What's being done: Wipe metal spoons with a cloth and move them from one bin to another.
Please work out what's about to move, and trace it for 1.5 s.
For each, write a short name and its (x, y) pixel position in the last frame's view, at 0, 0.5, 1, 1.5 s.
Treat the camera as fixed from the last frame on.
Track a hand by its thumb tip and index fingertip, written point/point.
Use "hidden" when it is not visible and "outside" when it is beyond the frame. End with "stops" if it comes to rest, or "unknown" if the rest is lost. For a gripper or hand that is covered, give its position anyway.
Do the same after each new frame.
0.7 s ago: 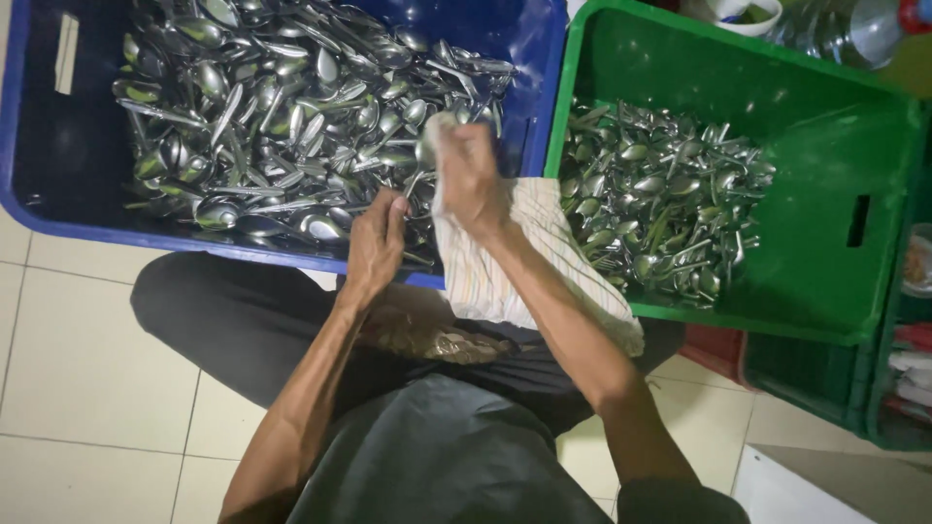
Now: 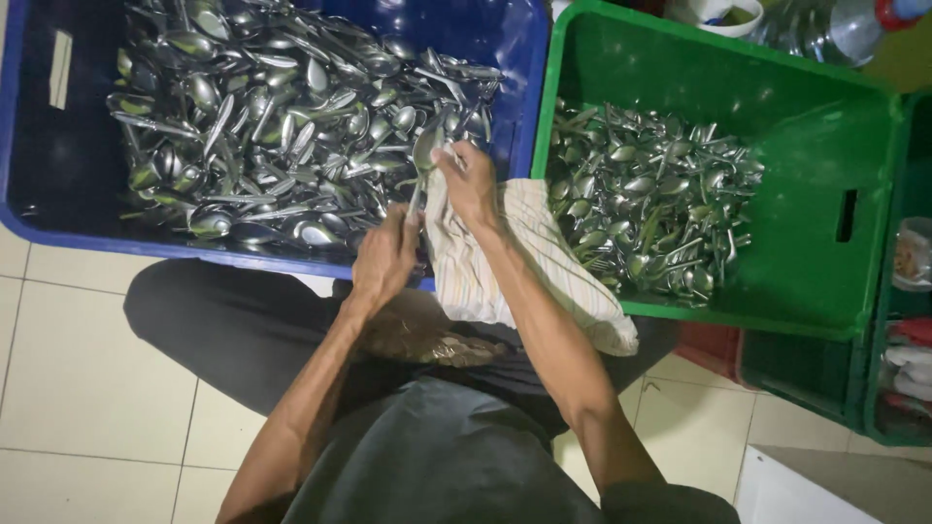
striped white cloth: (510, 262) (512, 263) (489, 246) (485, 260)
metal spoon: (419, 178) (378, 155) stops
left hand: (412, 218)/(414, 216) (380, 199)/(391, 210) (408, 192)/(401, 209) (387, 176)/(374, 196)
right hand: (434, 154)/(440, 156) (418, 181)/(408, 166) (487, 153)/(481, 162) (451, 184)/(443, 170)

